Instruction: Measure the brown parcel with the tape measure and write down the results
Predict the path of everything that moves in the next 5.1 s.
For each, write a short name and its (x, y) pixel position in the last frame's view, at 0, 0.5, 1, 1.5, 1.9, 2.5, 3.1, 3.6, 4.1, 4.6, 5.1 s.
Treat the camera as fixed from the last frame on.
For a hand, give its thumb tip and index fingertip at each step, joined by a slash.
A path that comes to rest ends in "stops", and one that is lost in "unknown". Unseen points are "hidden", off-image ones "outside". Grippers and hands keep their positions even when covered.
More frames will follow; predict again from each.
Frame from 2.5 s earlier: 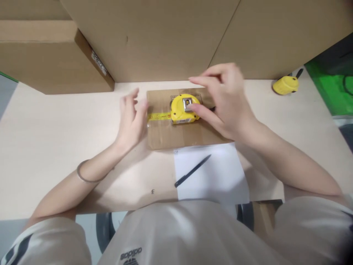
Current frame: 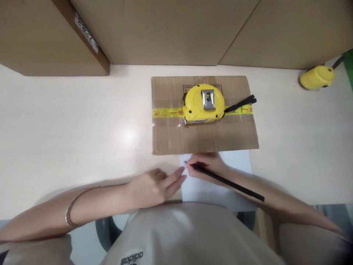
yellow tape measure with metal clip: (204, 103) (204, 103) (204, 103) (204, 103) (204, 103) (204, 103) (204, 103) (204, 103) (200, 103) (162, 105) (298, 97)
black pen: (222, 180) (222, 181) (223, 180) (221, 180) (221, 180) (222, 182) (228, 203) (195, 172) stops
left hand: (173, 185)/(185, 177) (173, 184)/(184, 177) (172, 183)/(184, 177) (171, 183)/(185, 176) (172, 183)/(185, 176) (172, 183)/(185, 176) (172, 183)/(182, 178) (127, 154)/(135, 141) (132, 100)/(157, 81) (131, 98)/(155, 84) (153, 108)/(164, 97)
right hand: (189, 164)/(192, 171) (190, 164)/(193, 171) (191, 166)/(194, 172) (190, 166)/(193, 172) (191, 165)/(193, 172) (191, 166)/(194, 172) (203, 167)/(202, 173) (219, 174)/(215, 180) (186, 126)/(197, 84) (166, 117)/(137, 102) (276, 114)/(294, 74)

